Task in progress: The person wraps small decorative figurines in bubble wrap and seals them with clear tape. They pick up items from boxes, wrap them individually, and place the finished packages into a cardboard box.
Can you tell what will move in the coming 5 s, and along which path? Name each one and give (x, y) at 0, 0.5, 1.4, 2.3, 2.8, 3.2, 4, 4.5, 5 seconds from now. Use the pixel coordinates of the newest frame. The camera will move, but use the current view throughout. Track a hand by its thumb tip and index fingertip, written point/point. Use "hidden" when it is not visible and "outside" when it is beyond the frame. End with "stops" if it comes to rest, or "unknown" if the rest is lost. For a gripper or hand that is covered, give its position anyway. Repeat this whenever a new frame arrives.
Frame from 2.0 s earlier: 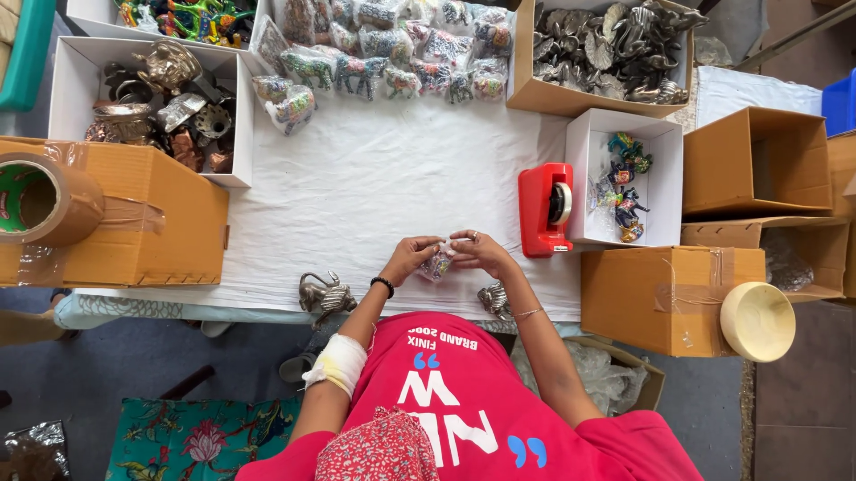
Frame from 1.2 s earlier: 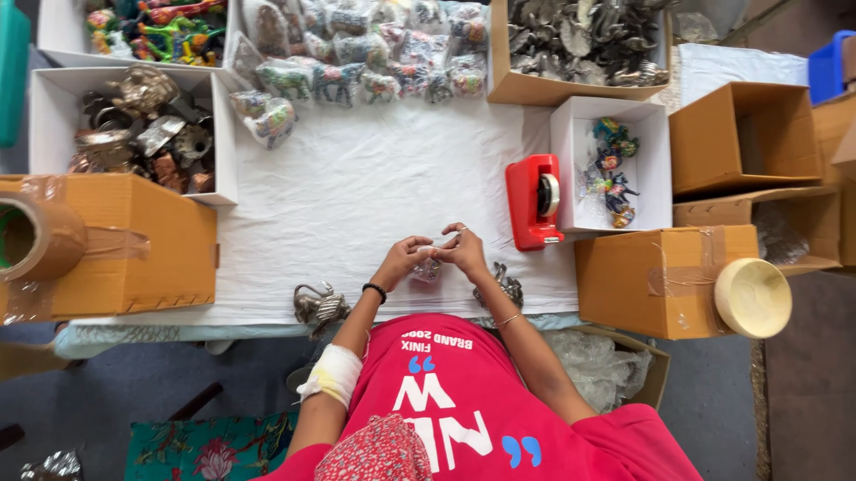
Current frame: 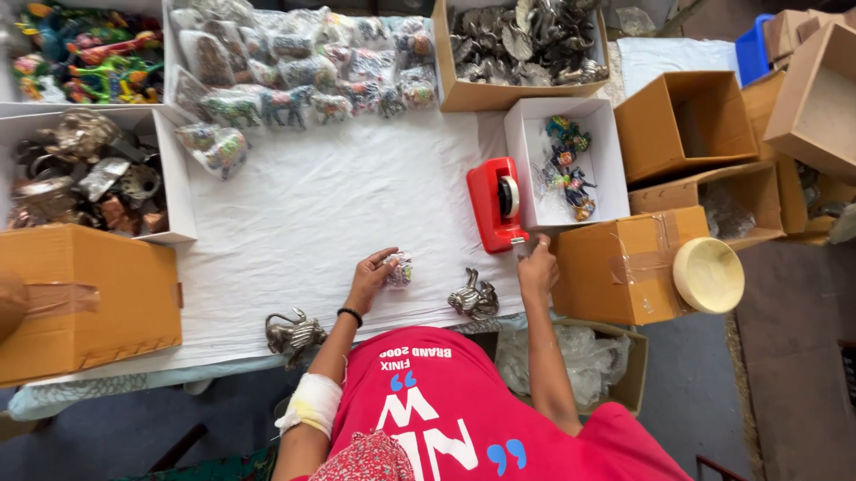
small bubble-wrapped pink multicolored figurine: (397, 271) (388, 273) (364, 252) (272, 127) (286, 120) stops
dark blue animal figurine: (576, 188) (576, 188) (576, 188) (576, 188) (576, 188) (576, 188) (496, 167) (415, 278) (432, 257)
clear bubble wrap sheet: hidden hidden hidden hidden hidden hidden hidden (666, 227) (734, 158)
left hand: (397, 263)/(400, 251) (388, 261)/(390, 247) (376, 245)/(383, 229) (268, 139)/(271, 125) (325, 185)/(320, 164) (361, 262)/(363, 250) (397, 202)/(410, 191) (405, 239)/(408, 236) (416, 226)/(412, 221)
right hand: (523, 255)/(541, 237) (390, 255)/(428, 228) (394, 271)/(402, 218) (381, 259)/(388, 230) (387, 259)/(392, 231) (566, 159)/(581, 155) (481, 179)/(476, 141) (715, 230)/(728, 221) (788, 200)/(802, 189)

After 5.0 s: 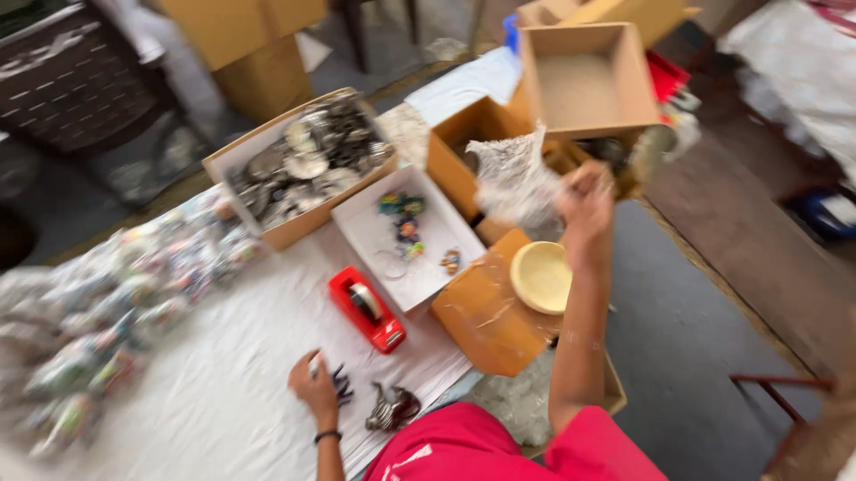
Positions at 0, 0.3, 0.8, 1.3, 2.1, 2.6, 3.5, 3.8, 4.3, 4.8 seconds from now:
dark blue animal figurine: (341, 387) (341, 387) (333, 362) (358, 309) (391, 201) stops
blue and green elephant figurine: (408, 237) (408, 237) (408, 237) (408, 237) (408, 237) (409, 208) (353, 293) (287, 383) (298, 374) (308, 363)
clear bubble wrap sheet: (515, 178) (285, 292) (286, 344) (290, 358) (296, 360) (296, 360) (296, 360) (296, 360) (296, 360) (311, 352)
left hand: (319, 356)/(316, 352) (263, 366)/(285, 323) (306, 369)/(299, 362) (330, 388)/(315, 369) (327, 387)/(311, 364) (330, 388)/(315, 364) (331, 389)/(310, 366) (331, 396)/(272, 381) (319, 413)/(279, 394) (306, 408)/(306, 385)
right hand: (572, 196)/(577, 182) (341, 326)/(347, 311) (315, 372)/(319, 346) (351, 326)/(347, 291) (449, 219)/(463, 207) (428, 218)/(452, 207) (385, 274)/(408, 249) (309, 361)/(323, 330) (312, 357)/(321, 322) (348, 360)/(317, 361)

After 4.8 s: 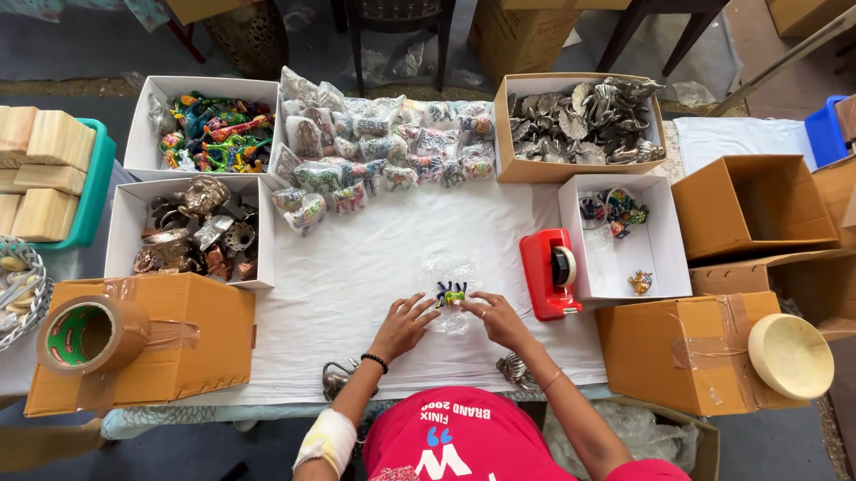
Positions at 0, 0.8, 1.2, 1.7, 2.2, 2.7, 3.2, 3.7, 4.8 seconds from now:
left hand: (424, 328)/(437, 310) (431, 290)/(427, 284) (448, 300)/(452, 293) (435, 282)/(439, 267) (445, 289)/(456, 256) (443, 290)/(445, 290) (423, 299)/(425, 299) (457, 307)/(449, 291) (454, 304)/(457, 292)
right hand: (482, 314)/(462, 297) (473, 282)/(488, 260) (461, 271)/(470, 239) (456, 288)/(440, 261) (456, 295)/(457, 249) (460, 310)/(449, 277) (465, 308)/(448, 284) (473, 312)/(458, 287) (568, 310)/(586, 293)

